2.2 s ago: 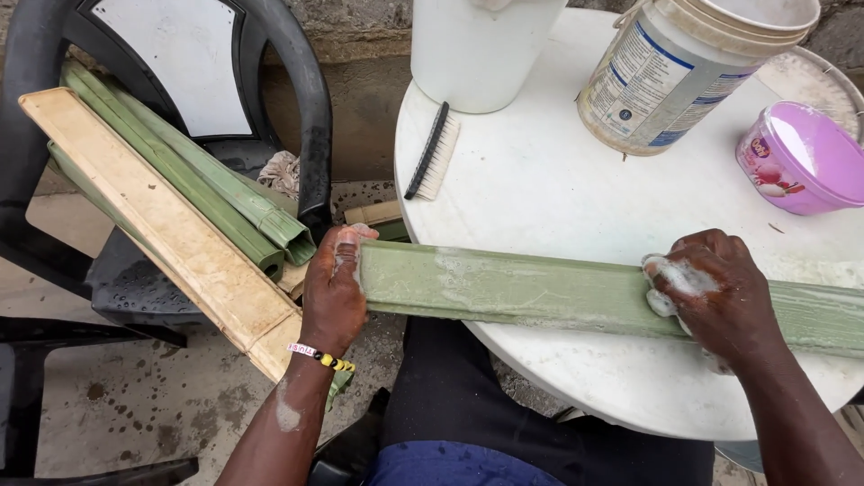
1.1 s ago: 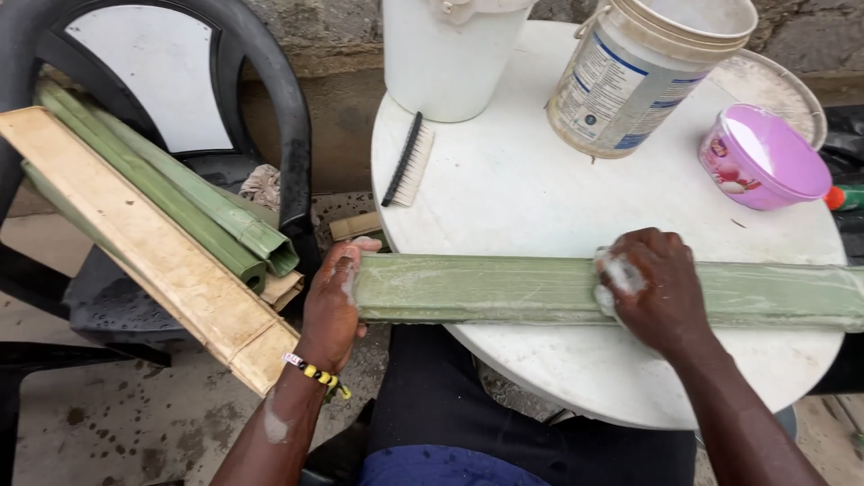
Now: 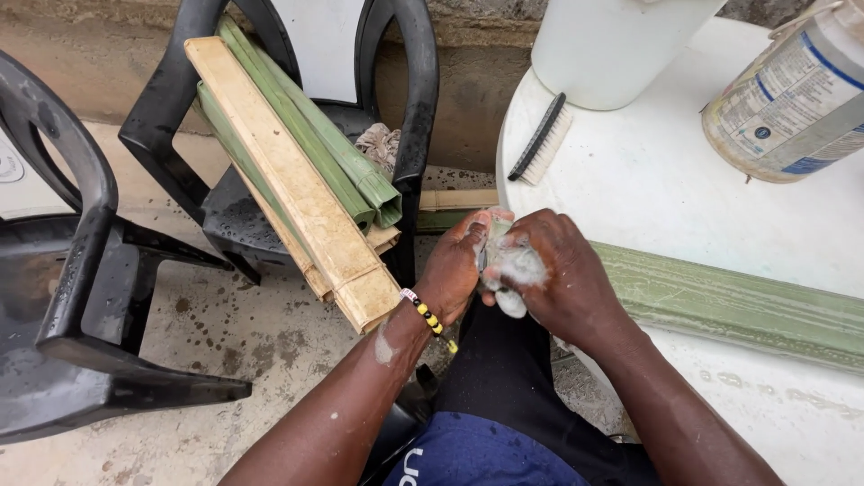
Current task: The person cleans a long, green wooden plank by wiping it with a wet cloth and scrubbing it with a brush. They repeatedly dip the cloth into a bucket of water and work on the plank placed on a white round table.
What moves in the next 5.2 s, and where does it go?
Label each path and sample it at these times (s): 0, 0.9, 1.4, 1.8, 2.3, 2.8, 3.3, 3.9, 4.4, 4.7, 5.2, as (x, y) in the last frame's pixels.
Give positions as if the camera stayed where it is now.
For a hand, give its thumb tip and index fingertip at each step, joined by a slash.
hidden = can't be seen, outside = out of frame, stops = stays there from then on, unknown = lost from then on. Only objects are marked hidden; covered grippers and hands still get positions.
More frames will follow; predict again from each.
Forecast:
long green plank: (729, 305) (752, 307) (767, 310) (758, 309) (767, 307) (791, 308) (783, 312) (856, 327) (838, 310) (856, 336) (833, 314)
grey wet cloth: (510, 281) (540, 290) (797, 326) (615, 287) (835, 310) outside outside (860, 235) (803, 216) stops
black scrub brush with white bristles: (541, 139) (541, 139) (541, 139) (541, 139) (541, 139) (550, 133) (585, 186) (583, 174) (576, 164) (624, 175) (700, 195)
left hand: (493, 217)/(493, 214) (490, 233)/(495, 219) (523, 237)/(521, 232) (514, 238)/(505, 226) (517, 236)/(513, 228) (519, 238)/(512, 229) (511, 238)/(515, 234) (593, 214)/(583, 204) (628, 240)/(584, 186) (618, 269)/(596, 212) (618, 245)/(595, 198)
right hand: (498, 268)/(509, 249) (502, 251)/(512, 249) (827, 275)/(827, 262) (632, 229)/(623, 224) (803, 270)/(823, 246) (522, 137)/(564, 128) (575, 195)/(588, 169) (852, 242)/outside (569, 185)/(580, 168) (613, 164)/(612, 151) (698, 215)/(711, 165)

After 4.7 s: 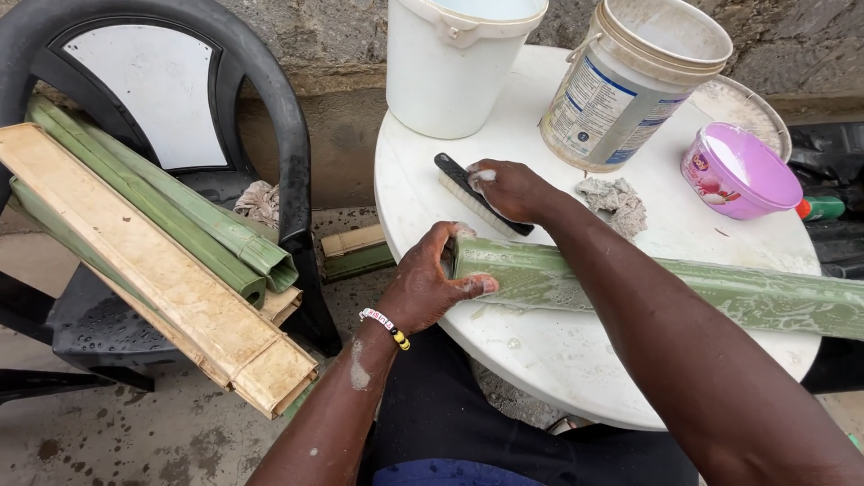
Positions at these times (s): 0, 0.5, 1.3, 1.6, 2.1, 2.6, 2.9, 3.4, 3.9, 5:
long green plank: (675, 290) (656, 277) (685, 286) (694, 272) (682, 267) (678, 270) (671, 263) (679, 268) (690, 279) (709, 279)
black scrub brush with white bristles: (481, 196) (526, 211) (580, 258) (612, 257) (488, 251) (472, 238) (479, 227) (499, 258) (603, 262) (505, 266)
left hand: (496, 281)/(468, 232) (490, 260)/(464, 220) (506, 295)/(479, 214) (517, 292)/(471, 198) (512, 293)/(471, 195) (504, 295)/(457, 204) (501, 288)/(470, 212) (514, 300)/(469, 208) (514, 303)/(473, 205) (496, 308)/(488, 270)
right hand: (476, 184)/(474, 172) (543, 219)/(544, 174) (574, 298)/(566, 241) (598, 300)/(595, 245) (506, 286)/(504, 235) (484, 271)/(485, 223) (486, 272)/(497, 223) (517, 297)/(520, 239) (588, 286)/(594, 245) (513, 294)/(500, 250)

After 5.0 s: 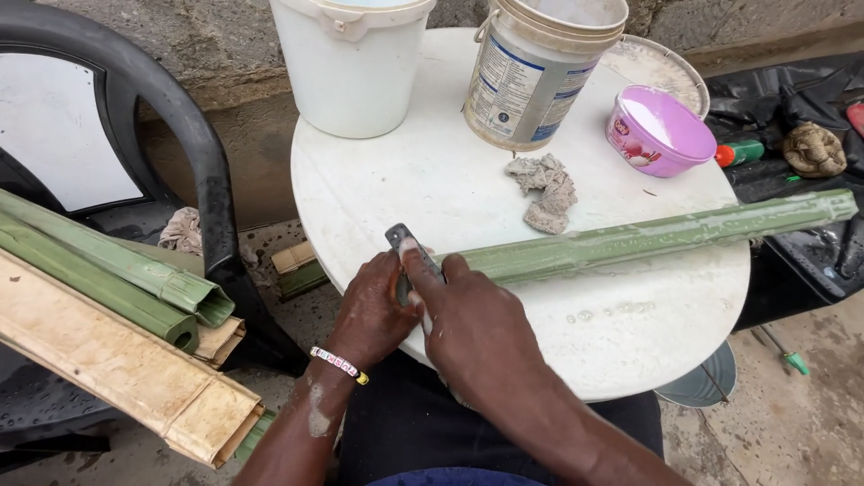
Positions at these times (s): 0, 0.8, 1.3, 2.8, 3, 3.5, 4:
long green plank: (635, 240) (641, 250) (609, 227) (549, 248) (522, 259) (508, 250) (521, 257)
black scrub brush with white bristles: (414, 266) (440, 277) (434, 251) (716, 229) (563, 246) (585, 251) (648, 252)
left hand: (437, 303)/(424, 265) (438, 299)/(434, 254) (443, 298)/(436, 254) (370, 291)/(369, 236) (346, 277)/(342, 223) (315, 294)/(304, 224) (349, 290)/(322, 218)
right hand: (444, 288)/(428, 244) (473, 291)/(456, 242) (446, 296)/(441, 234) (701, 241)/(705, 207) (580, 266)/(581, 224) (584, 275)/(585, 230) (655, 277)/(643, 227)

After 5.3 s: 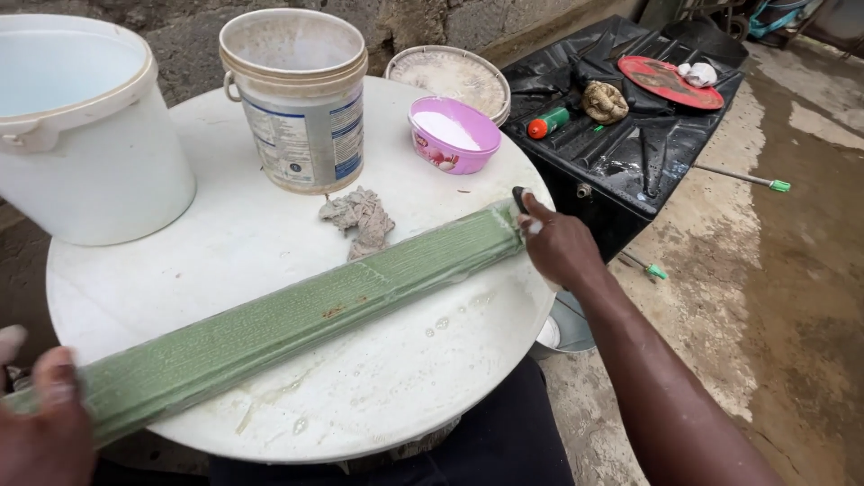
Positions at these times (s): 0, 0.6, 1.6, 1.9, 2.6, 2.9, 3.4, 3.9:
long green plank: hidden (286, 313) (297, 313) (311, 298) (289, 316) (283, 315) (310, 320) (312, 321)
black scrub brush with white bristles: (527, 216) (504, 191) (543, 215) (558, 230) (517, 219) (497, 212) (554, 206) (480, 236)
right hand: (545, 223)/(531, 189) (515, 196)/(499, 181) (540, 214)/(542, 188) (553, 237)/(568, 206) (536, 208)/(532, 178) (513, 220)/(499, 189) (546, 211)/(554, 181) (494, 251)/(493, 211)

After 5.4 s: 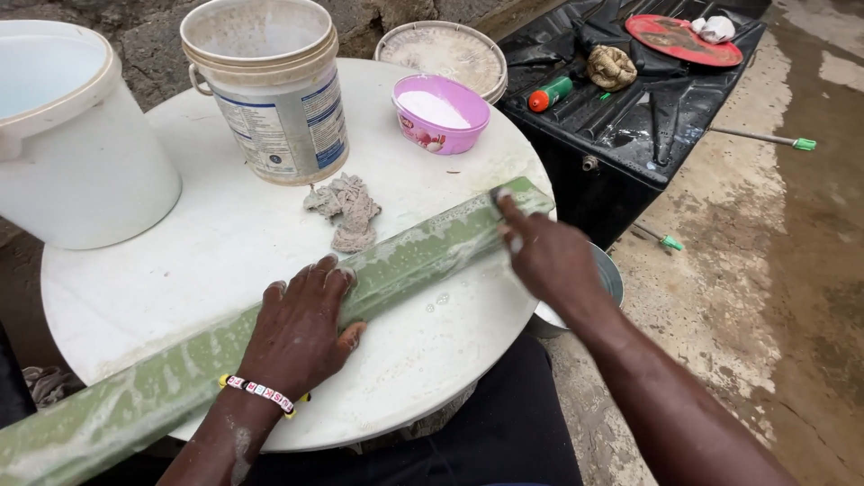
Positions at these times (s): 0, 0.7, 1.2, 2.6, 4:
long green plank: (290, 328) (264, 330) (271, 320) (307, 312) (296, 291)
black scrub brush with white bristles: (504, 219) (508, 190) (529, 211) (575, 222) (540, 187)
left hand: (359, 320)/(348, 277) (368, 313)/(353, 279) (367, 313)/(372, 273) (376, 329)/(343, 265) (359, 324)/(329, 262)
right hand: (504, 237)/(497, 200) (520, 189)/(511, 157) (530, 213)/(521, 190) (575, 202)/(577, 175) (524, 216)/(532, 180)

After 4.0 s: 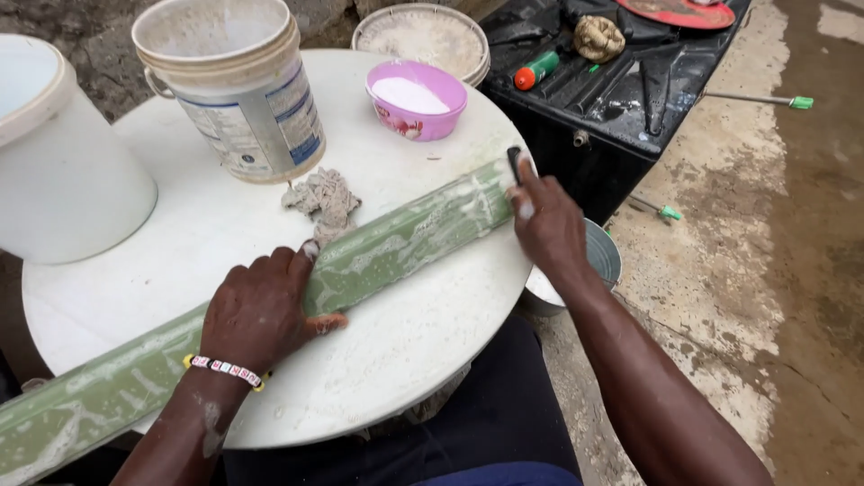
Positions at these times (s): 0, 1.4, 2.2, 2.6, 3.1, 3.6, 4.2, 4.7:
long green plank: (277, 304) (255, 338) (262, 334) (291, 318) (291, 332) (283, 294) (283, 302) (292, 311)
black scrub brush with white bristles: (518, 182) (478, 188) (506, 177) (420, 234) (468, 227) (545, 259) (405, 238) (529, 195)
left hand: (343, 333)/(309, 272) (332, 324)/(309, 278) (335, 317)/(324, 283) (333, 340)/(338, 283) (367, 343)/(353, 275) (336, 337)/(312, 262) (367, 324)/(336, 263) (200, 387)/(149, 314)
right hand: (504, 212)/(510, 175) (485, 203)/(475, 172) (501, 179)/(499, 145) (436, 249)/(420, 208) (459, 243)/(446, 216) (539, 234)/(527, 217) (414, 260)/(404, 228) (526, 192)/(528, 164)

